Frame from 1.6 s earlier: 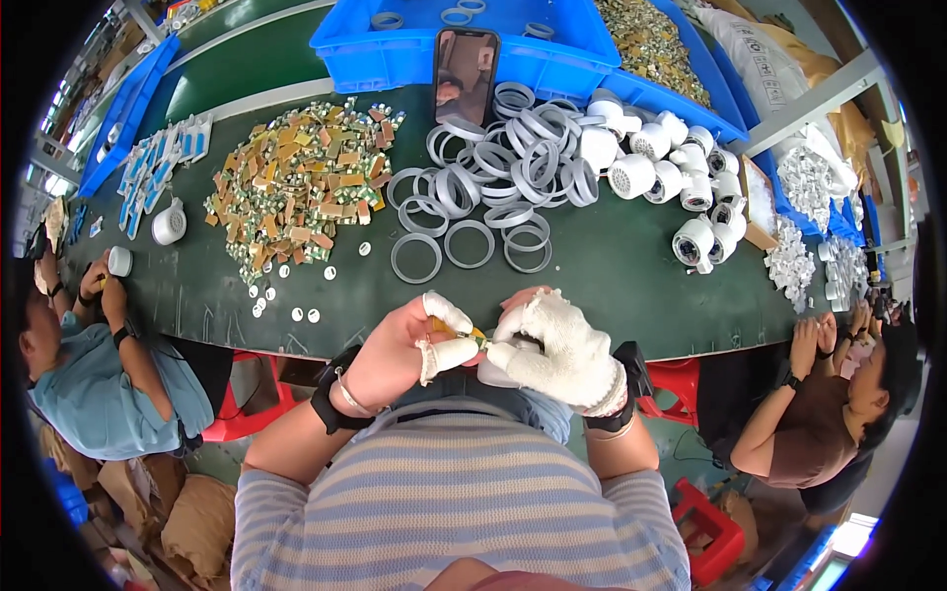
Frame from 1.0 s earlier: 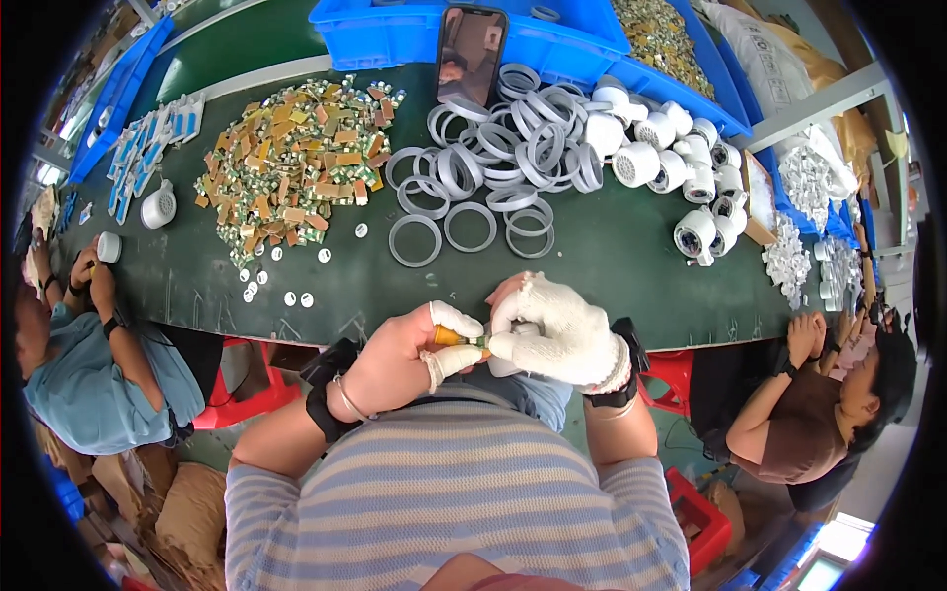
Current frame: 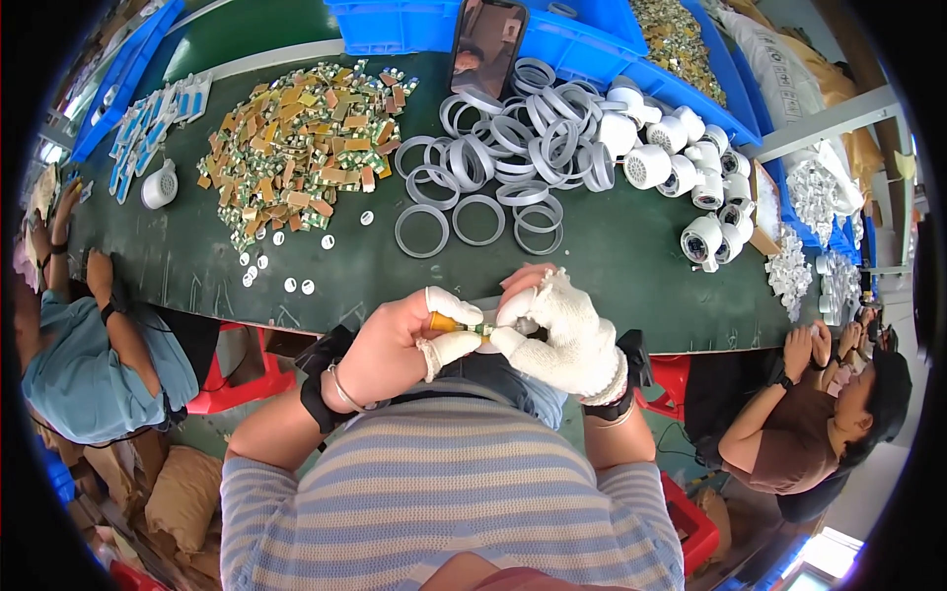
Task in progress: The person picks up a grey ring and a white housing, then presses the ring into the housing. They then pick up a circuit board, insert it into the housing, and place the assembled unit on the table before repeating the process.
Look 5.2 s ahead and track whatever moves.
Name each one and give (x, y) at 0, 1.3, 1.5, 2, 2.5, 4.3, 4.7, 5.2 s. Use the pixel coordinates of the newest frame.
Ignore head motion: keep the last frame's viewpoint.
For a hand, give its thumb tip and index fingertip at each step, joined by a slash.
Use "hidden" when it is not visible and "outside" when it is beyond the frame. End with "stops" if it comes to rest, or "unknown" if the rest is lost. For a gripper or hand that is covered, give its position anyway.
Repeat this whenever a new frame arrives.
white housing with grey ring: (513, 322) (460, 359) (378, 393) (107, 206) stops
white housing: (701, 241) (701, 241) (701, 241) (708, 237) (434, 303) (456, 289) (456, 294) (472, 331)
grey ring: (478, 220) (478, 220) (478, 220) (478, 220) (478, 220) (473, 324) (468, 322) (477, 355)
small circuit board: (482, 331) (463, 324) (372, 319) hidden hidden hidden hidden hidden
left hand: (467, 349)/(472, 319) (460, 340)/(454, 322) (362, 319)/(357, 287) (239, 228)/(216, 184) (433, 324)/(419, 239) (467, 367)/(436, 239) (463, 366)/(440, 246) (482, 383)/(493, 309)
right hand: (495, 339)/(509, 326) (481, 337)/(485, 327) (465, 346)/(461, 289) (698, 238)/(722, 223) (486, 306)/(485, 260) (510, 336)/(508, 309) (503, 338)/(505, 309) (442, 365)/(456, 303)

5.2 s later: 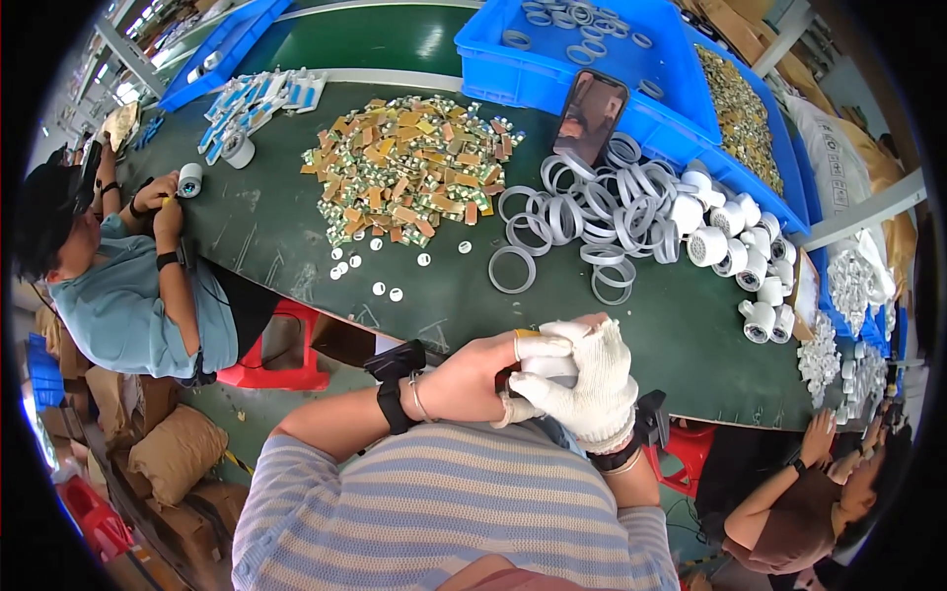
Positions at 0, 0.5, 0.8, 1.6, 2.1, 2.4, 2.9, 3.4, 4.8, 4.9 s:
white housing: (545, 362) (630, 340) (631, 332) (578, 358) (573, 359) (569, 360) (566, 361) (555, 356) (247, 132) (247, 132)
grey ring: (550, 380) (636, 339) (633, 324) (570, 346) (564, 348) (560, 347) (556, 348) (548, 347) (246, 139) (246, 139)
small circuit board: hidden hidden (399, 223) (548, 352) (544, 365) (545, 356) (548, 361) (541, 363) hidden hidden
left hand: (539, 411)/(566, 346) (409, 240)/(409, 227) (404, 249)/(398, 237) (535, 367)/(542, 343) (530, 380)/(543, 358) (528, 371)/(539, 347) (536, 374)/(545, 352) (530, 368)/(540, 350) (295, 254)/(425, 176) (413, 270)/(428, 227)
right hand: (513, 386)/(540, 334) (633, 298)/(646, 300) (614, 346)/(625, 336) (572, 360)/(582, 353) (570, 365)/(579, 357) (568, 364)/(579, 357) (566, 367)/(574, 358) (554, 370)/(562, 359) (763, 317)/(769, 326) (754, 308)/(775, 319)

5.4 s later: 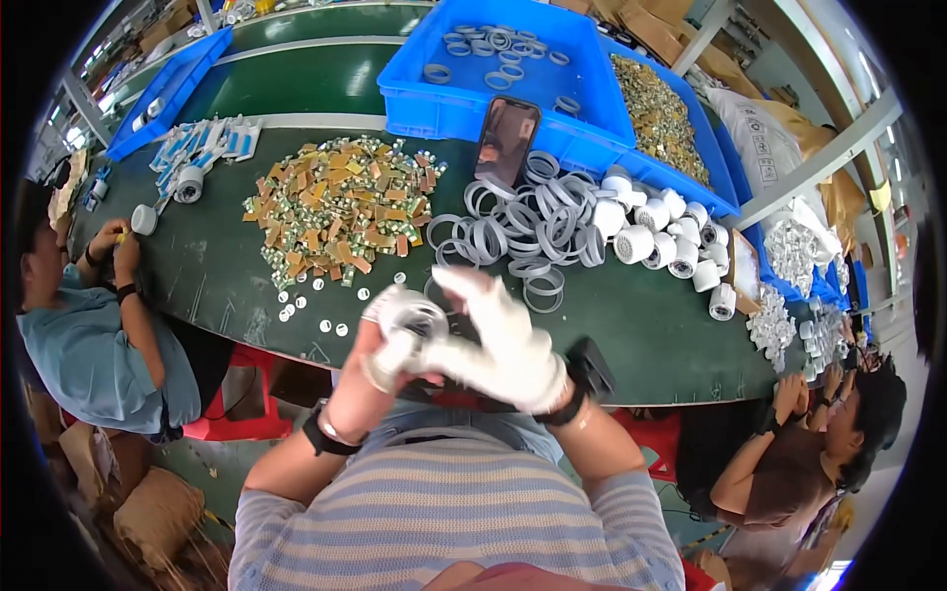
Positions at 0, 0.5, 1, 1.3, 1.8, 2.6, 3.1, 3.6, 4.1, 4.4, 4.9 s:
white housing: (413, 324) (352, 336) (400, 329) (465, 381) (462, 375) (459, 354) (468, 340) (468, 343) (469, 344) (487, 371) (562, 358)
grey ring: (442, 291) (442, 291) (442, 291) (522, 357) (509, 350) (522, 326) (481, 362) (482, 367) (479, 362) (497, 390) (569, 355)
left hand: (405, 335)/(404, 290) (341, 335)/(352, 308) (409, 335)/(402, 295) (453, 399)/(493, 349) (446, 398)/(491, 355) (470, 388)/(482, 324) (473, 405)/(452, 301) (475, 409)/(453, 302) (475, 399)/(459, 305) (491, 421)/(503, 351) (393, 263)/(369, 198)
right hand: (429, 352)/(444, 274) (504, 298)/(505, 277) (556, 359)/(568, 343) (539, 382)/(535, 377) (518, 390)/(525, 361) (517, 364)/(526, 347) (513, 368)/(500, 357) (516, 370)/(503, 356) (507, 371)/(505, 353) (464, 398)/(485, 339) (564, 323)/(580, 326)

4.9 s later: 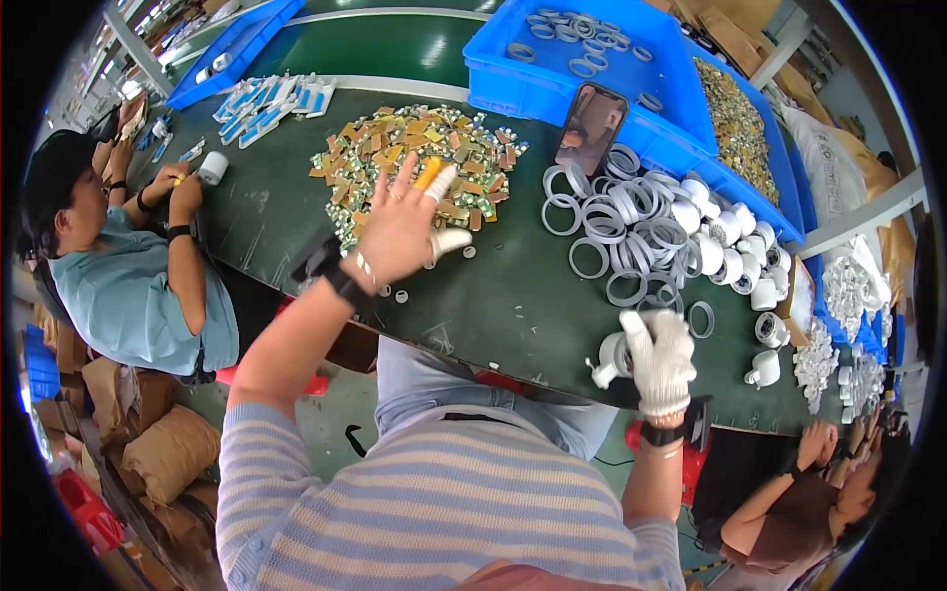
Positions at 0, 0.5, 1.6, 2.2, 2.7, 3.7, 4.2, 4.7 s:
white housing: (618, 356) (631, 333) (640, 349) (614, 344) (620, 345) (609, 335) (605, 326) (591, 325)
grey ring: (626, 355) (627, 332) hidden hidden hidden (561, 349) (556, 343) (554, 339)
small circuit board: hidden hidden (542, 328) (542, 359) (546, 365) (541, 367) stops
left hand: (463, 236)/(447, 168) (450, 250)/(460, 221) (538, 342)/(549, 317) (531, 372)/(541, 349) (533, 373)/(540, 351) (526, 376)/(535, 357) (525, 372)/(530, 351) (520, 374)/(525, 354)
right hand: (626, 320)/(640, 326) (599, 353)/(613, 326) (581, 359)/(584, 349) (566, 368)/(567, 363) (564, 370)/(571, 368) (554, 373)/(564, 363) (557, 362)/(567, 354) (550, 370)/(563, 359)

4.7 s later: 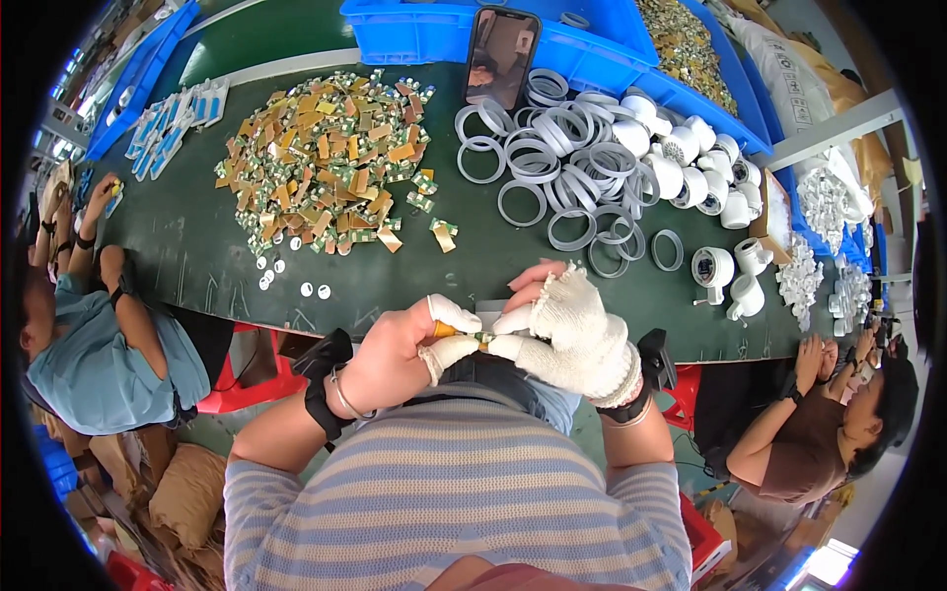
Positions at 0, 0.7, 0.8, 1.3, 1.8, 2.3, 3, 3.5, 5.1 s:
white housing: (503, 322) (442, 384) (451, 376) (190, 241) (111, 208) stops
white housing: (712, 267) (712, 267) (712, 267) (712, 267) (606, 304) (478, 322) (468, 283) (471, 301) (467, 314)
grey ring: (666, 250) (666, 250) (666, 250) (666, 250) (666, 250) (624, 292) (490, 332) (482, 336) (471, 331)
left hand: (466, 353)/(466, 330) (477, 351)/(476, 333) (481, 345)/(481, 326) (173, 249)/(171, 230) (521, 353)/(511, 255) (495, 358)/(503, 277) (429, 292)/(460, 245) (471, 378)/(460, 253) (475, 373)/(462, 270)
right hand: (496, 346)/(507, 333) (490, 361)/(491, 352) (491, 352)/(493, 345) (563, 328)/(577, 300) (606, 326)/(625, 279) (606, 304)/(612, 298) (534, 348)/(515, 323) (520, 347)/(509, 326) (499, 333)/(507, 299)

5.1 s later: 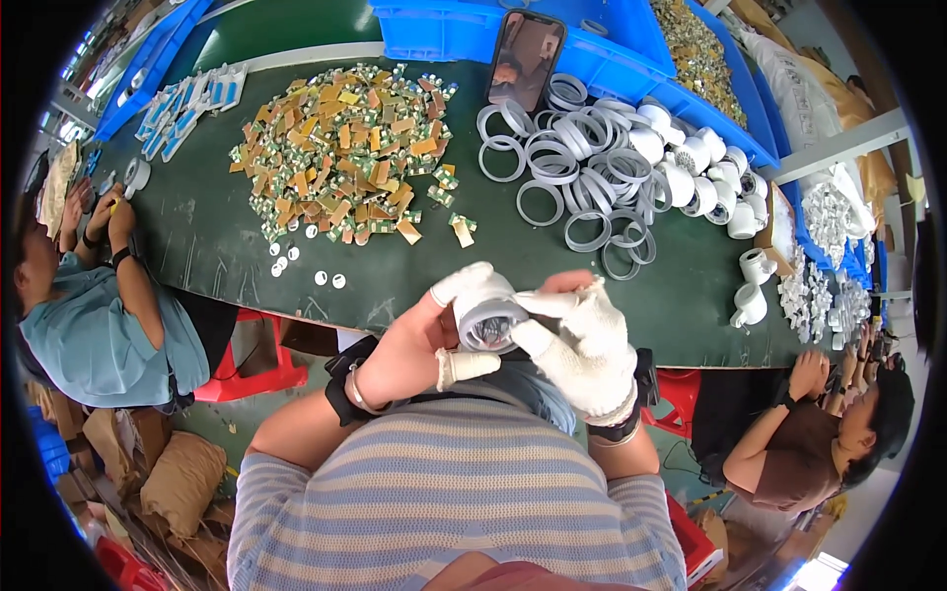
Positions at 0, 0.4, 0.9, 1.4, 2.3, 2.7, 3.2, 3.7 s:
white housing: (485, 309) (508, 339) (583, 302) (550, 335) (542, 339) (545, 346) (539, 341) hidden
grey ring: (493, 324) (500, 346) (571, 285) hidden hidden hidden hidden hidden
small circuit board: (463, 230) (463, 230) (478, 267) (493, 303) (506, 323) (505, 333) (504, 333) hidden
left hand: (491, 367)/(483, 265) (510, 385)/(528, 308) (450, 241)/(475, 223) (483, 315)/(495, 291) (493, 342)/(499, 315) (495, 348)/(501, 324) (491, 346)/(494, 323) (459, 334)/(461, 318)
right hand: (519, 328)/(529, 294) (495, 327)/(507, 297) (554, 310)/(570, 295) (540, 325)/(547, 314) (532, 334)/(536, 324) (527, 332)/(534, 330) (521, 338)/(528, 326) (491, 338)/(506, 332)

